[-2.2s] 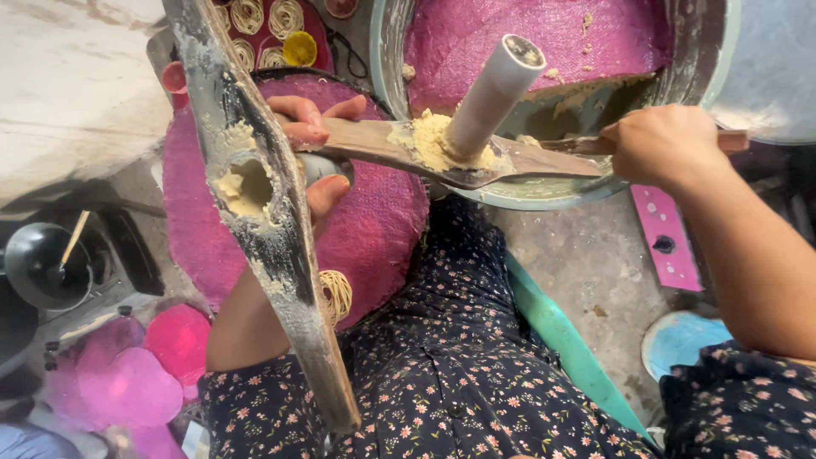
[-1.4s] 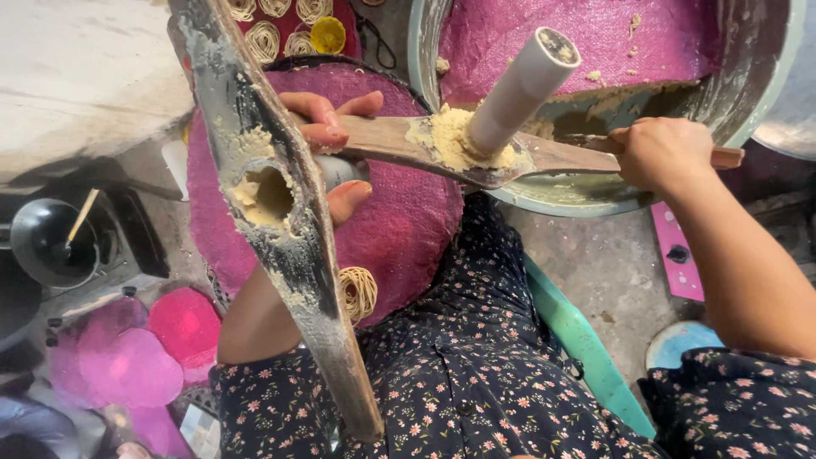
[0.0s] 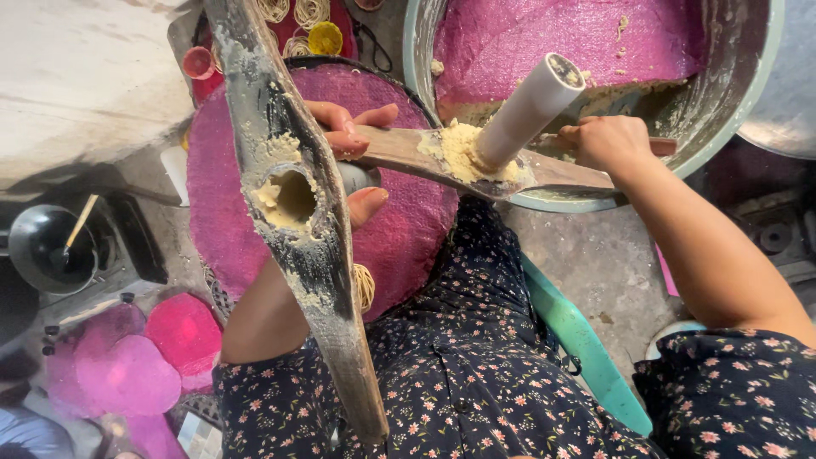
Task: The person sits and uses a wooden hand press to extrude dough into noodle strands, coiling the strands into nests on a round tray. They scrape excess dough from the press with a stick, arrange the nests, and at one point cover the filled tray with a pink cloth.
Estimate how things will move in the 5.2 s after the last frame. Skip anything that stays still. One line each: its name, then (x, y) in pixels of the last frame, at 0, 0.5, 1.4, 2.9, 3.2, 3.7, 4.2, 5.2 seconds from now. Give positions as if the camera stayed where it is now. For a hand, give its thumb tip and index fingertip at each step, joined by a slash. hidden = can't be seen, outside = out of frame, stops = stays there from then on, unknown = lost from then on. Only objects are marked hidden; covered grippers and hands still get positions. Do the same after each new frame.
wooden press handle with dough barrel: (293, 204) (305, 239) (528, 163) (496, 111) (524, 107) (516, 94) (513, 103) (491, 92)
wooden press handle with white plunger: (479, 158) (508, 195) (497, 234) (540, 152) (510, 199) (502, 189) (493, 196) (539, 157)
flat wooden dough stick: (593, 143) (548, 153) (737, 85) (701, 125) (761, 48) outside (748, 62) (599, 169)
left hand: (389, 195)/(357, 150) (405, 223)/(378, 179) (503, 164)/(496, 135) (487, 112)/(471, 89) (506, 119)/(494, 99) (485, 104)/(476, 89) (488, 114)/(479, 93) (480, 90)/(474, 69)
right hand: (576, 152)/(558, 137) (552, 165)/(545, 149) (786, 111)/(765, 61) (748, 126)/(814, 92) (604, 118)/(614, 106) (774, 61)/outside (626, 114)/(638, 97) (592, 175)/(618, 163)

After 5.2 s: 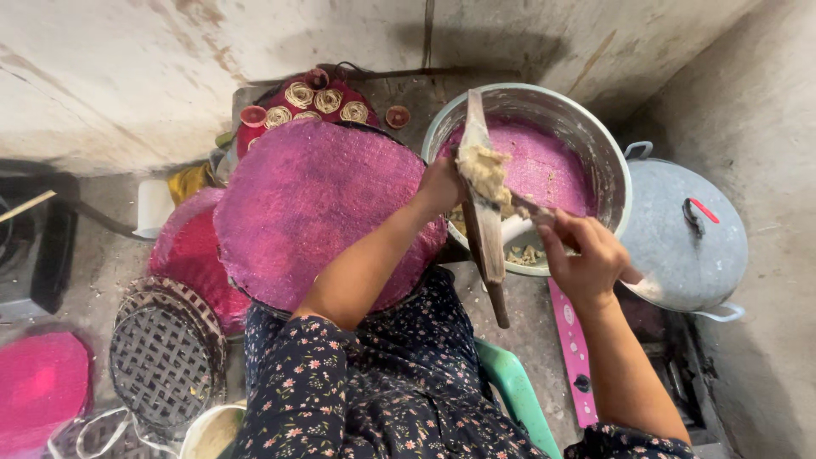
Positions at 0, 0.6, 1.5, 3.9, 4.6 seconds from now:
wooden press handle with dough barrel: (481, 185) (450, 165) (279, 241) (235, 243) (312, 247)
wooden press handle with white plunger: (505, 235) (481, 235) (359, 243) (293, 229) (370, 241)
left hand: (475, 180)/(472, 170) (459, 163)/(453, 155) (307, 272)/(304, 218) (82, 180)/(136, 181) (331, 240)/(346, 232)
right hand: (546, 226)/(561, 221) (564, 237)/(572, 230) (345, 291)/(374, 173) (400, 287)/(399, 266) (428, 308)/(412, 284)

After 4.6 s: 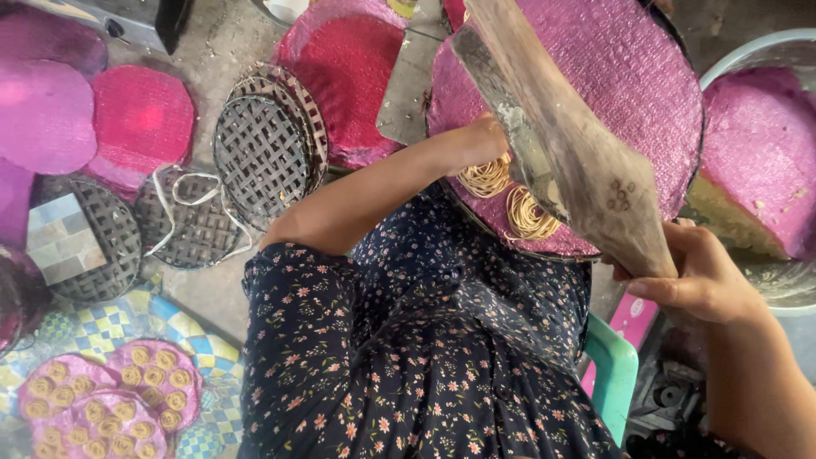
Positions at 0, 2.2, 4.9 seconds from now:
wooden press handle with dough barrel: (525, 150) (446, 55) (540, 99)
wooden press handle with white plunger: (602, 181) (522, 75) (592, 90)
right hand: (637, 292)/(618, 250) (587, 164)/(587, 129) (657, 174)/(656, 152)

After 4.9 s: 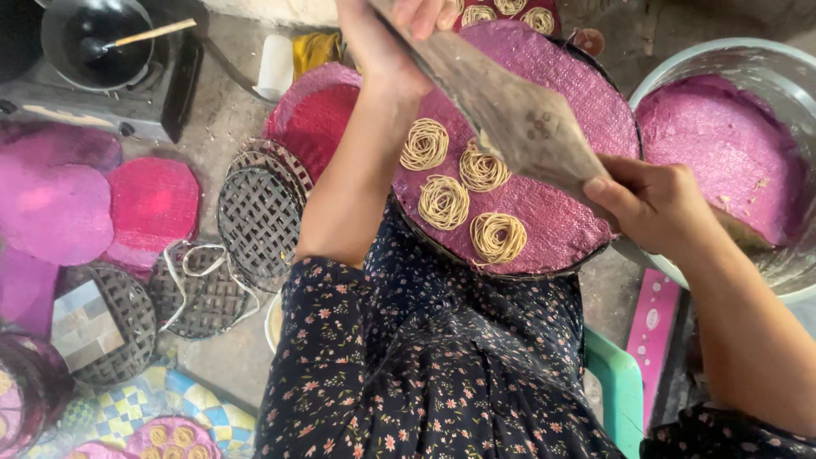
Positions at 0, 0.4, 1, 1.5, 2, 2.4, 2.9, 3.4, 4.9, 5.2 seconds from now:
wooden press handle with dough barrel: (482, 138) (505, 169) (529, 142) (575, 145) (607, 350) (624, 245) (640, 161) (663, 137) (688, 117) (683, 122)
wooden press handle with white plunger: (525, 124) (551, 162) (570, 144) (625, 152) (637, 296) outside (798, 210) (783, 193) (791, 171) (789, 175)
flat wooden dough stick: hidden hidden hidden hidden hidden (657, 233) (657, 233) (707, 267) (701, 289) (743, 283)
right hand: (597, 187)/(596, 168) (608, 223)/(600, 214) (613, 213)/(601, 213) (646, 229)/(623, 233) (653, 302)/(694, 263) outside (783, 256)/(801, 233) (730, 279)/(729, 270) (696, 289)/(694, 290) (729, 277)/(725, 275)

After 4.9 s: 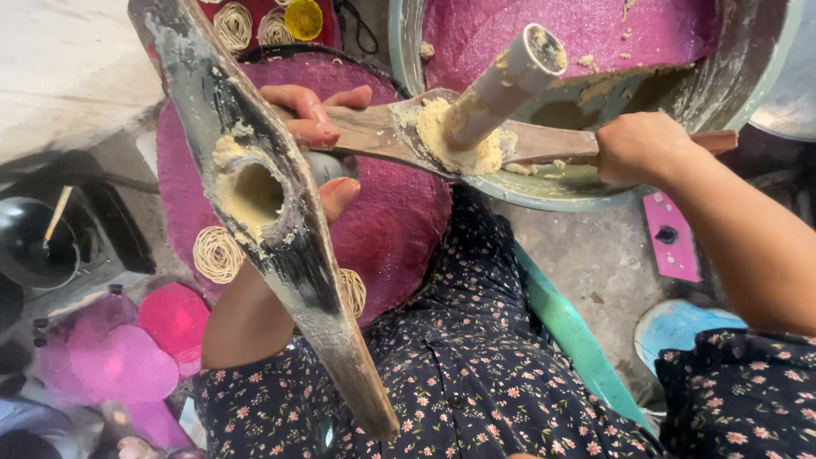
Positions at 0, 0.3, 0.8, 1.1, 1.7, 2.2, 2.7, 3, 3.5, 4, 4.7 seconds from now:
wooden press handle with dough barrel: (255, 201) (256, 210) (264, 211) (268, 209) (262, 234) (278, 222) (277, 218) (271, 226) (282, 214) (262, 240) (276, 255)
wooden press handle with white plunger: (456, 135) (454, 144) (461, 148) (462, 152) (459, 173) (467, 165) (472, 158) (463, 169) (463, 165) (455, 196) (440, 229)
flat wooden dough stick: (625, 148) (664, 119) (659, 133) (655, 138) (629, 147) (670, 119) (628, 153) (655, 141) (635, 128) (622, 137) (599, 140)
left hand: (360, 181)/(331, 136) (360, 190)/(328, 145) (369, 195)/(339, 151) (374, 189)/(344, 147) (366, 212)/(336, 174) (375, 202)/(348, 162) (380, 197)/(351, 158) (374, 205)/(345, 168) (380, 193)/(355, 162) (363, 226)/(337, 184) (370, 245)/(341, 209)
right hand: (611, 160)/(615, 156) (637, 129)/(638, 122) (616, 146)/(608, 134) (624, 152)/(621, 149) (603, 155)/(584, 144) (653, 139)/(655, 141) (600, 171)/(598, 160) (611, 155)/(604, 146) (604, 141)/(604, 139) (592, 151)/(587, 140) (558, 148)/(565, 146)

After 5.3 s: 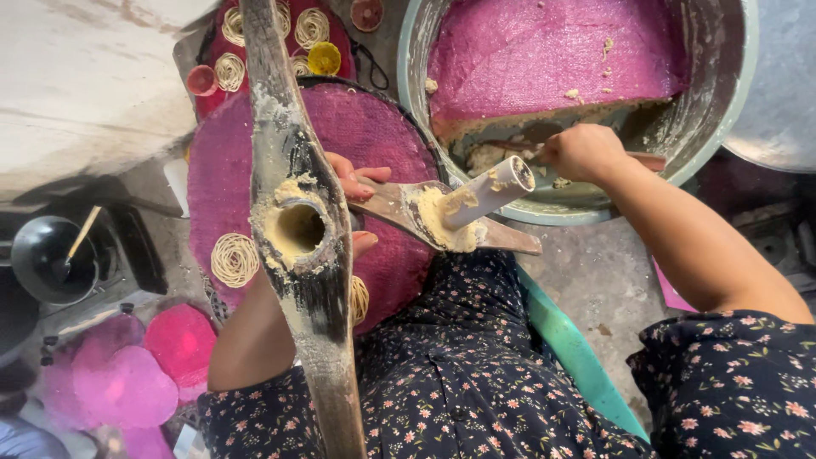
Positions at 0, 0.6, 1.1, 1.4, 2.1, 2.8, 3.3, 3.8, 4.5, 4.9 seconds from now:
wooden press handle with dough barrel: (301, 229) (294, 233) (297, 244) (308, 244) (316, 250) (324, 235) (485, 159) (528, 158) (517, 120) (488, 112)
wooden press handle with white plunger: (446, 217) (436, 218) (442, 229) (446, 236) (451, 242) (447, 241) (539, 204) (504, 231) (515, 211) (502, 201)
flat wooden dough stick: (574, 154) (635, 143) (600, 178) (642, 156) (590, 158) (597, 153) (708, 143) (790, 42) outside outside
left hand: (380, 239)/(365, 198) (374, 243)/(359, 200) (377, 250)/(361, 210) (388, 249)/(371, 212) (393, 250)/(374, 215) (391, 240)/(377, 195) (488, 178)/(484, 140) (510, 170)/(499, 144) (506, 128)/(499, 124) (489, 129)/(477, 108)
right hand: (549, 157)/(550, 156) (600, 144)/(609, 151) (562, 184)/(566, 183) (605, 164)/(616, 158) (562, 167)/(562, 171) (598, 167)/(596, 152) (751, 162)/(718, 140) (618, 156)/(604, 132) (682, 83)/(701, 42) (739, 93)/(764, 80)

